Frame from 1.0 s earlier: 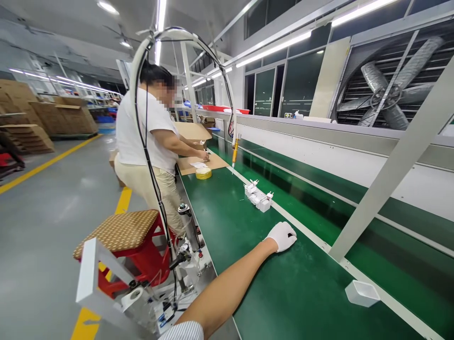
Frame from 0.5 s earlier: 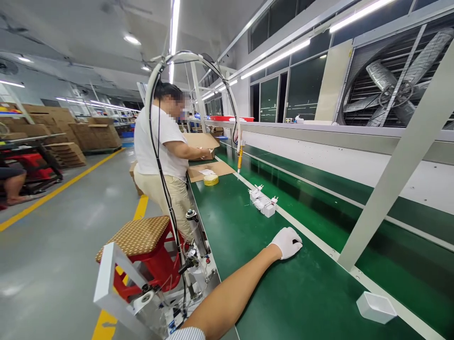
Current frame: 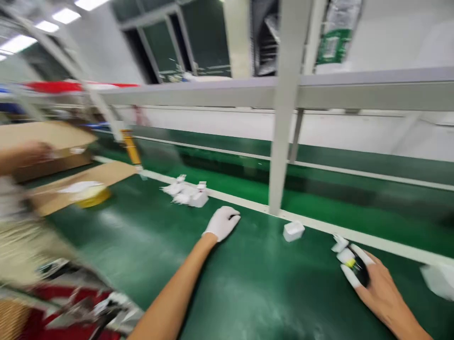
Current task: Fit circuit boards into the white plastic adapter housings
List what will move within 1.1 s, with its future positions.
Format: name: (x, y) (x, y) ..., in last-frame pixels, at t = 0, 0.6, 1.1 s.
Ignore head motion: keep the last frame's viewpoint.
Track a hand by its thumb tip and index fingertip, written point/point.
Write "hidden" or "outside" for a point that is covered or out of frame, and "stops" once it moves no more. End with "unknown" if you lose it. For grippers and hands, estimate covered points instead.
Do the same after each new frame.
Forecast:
left hand: (238, 216)/(240, 216) (292, 254)/(295, 247) (344, 292)/(343, 267)

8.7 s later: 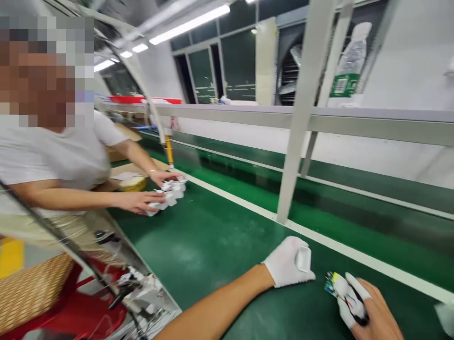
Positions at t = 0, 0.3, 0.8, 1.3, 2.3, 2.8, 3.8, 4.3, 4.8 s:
white plastic adapter housing: (303, 259) (307, 266) (307, 267) (307, 269) (318, 291) (318, 293) (318, 292) (318, 292) (324, 296)
circuit board with white plug cap: hidden (347, 295) (341, 288) (346, 293) (335, 300) (336, 301) (336, 299) (335, 298) (337, 304)
left hand: (315, 285)/(307, 249) (313, 284)/(309, 253) (322, 295)/(307, 275) (312, 288)/(311, 258) (329, 307)/(330, 280) (331, 306)/(328, 290) (333, 305)/(330, 290) (331, 302)/(322, 296) (333, 300)/(325, 303)

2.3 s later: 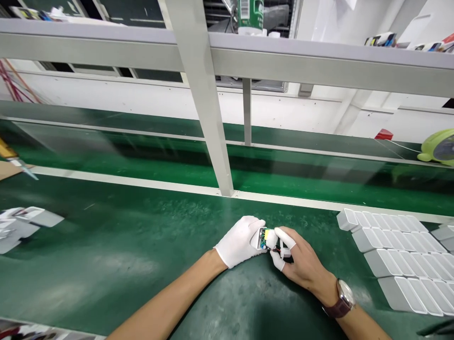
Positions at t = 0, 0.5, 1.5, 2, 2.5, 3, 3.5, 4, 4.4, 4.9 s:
white plastic adapter housing: (258, 238) (258, 239) (259, 238) (259, 238) (262, 239) (260, 242) (265, 242) (266, 242) (263, 240) (265, 228)
circuit board with white plug cap: (270, 239) (270, 239) (270, 238) (269, 238) (270, 241) (262, 240) (262, 235) (257, 235) (259, 233) (267, 213)
left hand: (268, 245)/(266, 225) (270, 244)/(267, 233) (270, 242)/(268, 232) (269, 241)/(262, 240) (270, 239)/(263, 244) (266, 252)/(271, 231) (260, 241)/(257, 226) (259, 242)/(257, 233) (254, 235)/(248, 234) (241, 212)/(248, 211)
right hand: (279, 251)/(277, 230) (279, 251)/(276, 229) (280, 252)/(274, 229) (279, 252)/(273, 229) (278, 254)/(271, 232) (286, 241)/(278, 225) (273, 252)/(268, 235) (273, 254)/(262, 241) (270, 252)/(260, 240) (275, 238)/(267, 227)

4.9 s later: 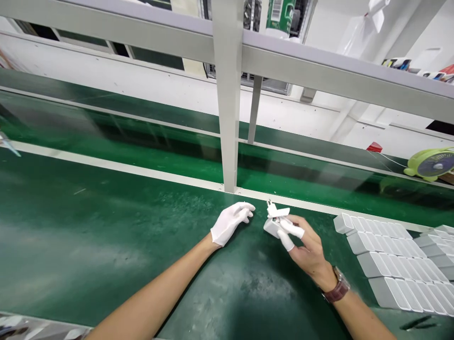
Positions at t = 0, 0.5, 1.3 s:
white plastic adapter housing: (274, 227) (269, 235) (275, 234)
circuit board with white plug cap: (277, 212) (263, 230) (275, 218)
left hand: (249, 209)/(253, 209) (261, 235)/(265, 225) (268, 254)/(266, 210)
right hand: (282, 236)/(278, 225) (273, 244)/(271, 228) (282, 231)/(275, 223)

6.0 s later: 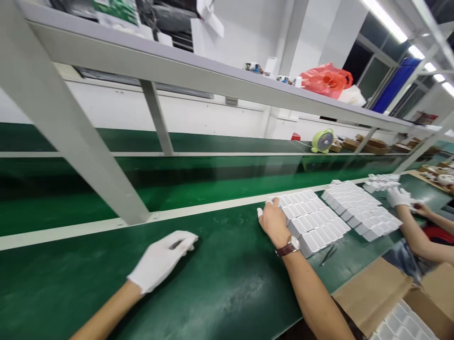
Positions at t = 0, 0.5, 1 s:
white plastic adapter housing: (273, 202) (200, 234) (177, 228)
left hand: (198, 235)/(196, 241) (194, 242)/(191, 219) (175, 231)/(178, 226)
right hand: (263, 209)/(268, 209) (209, 253)/(206, 250) (209, 248)/(204, 238)

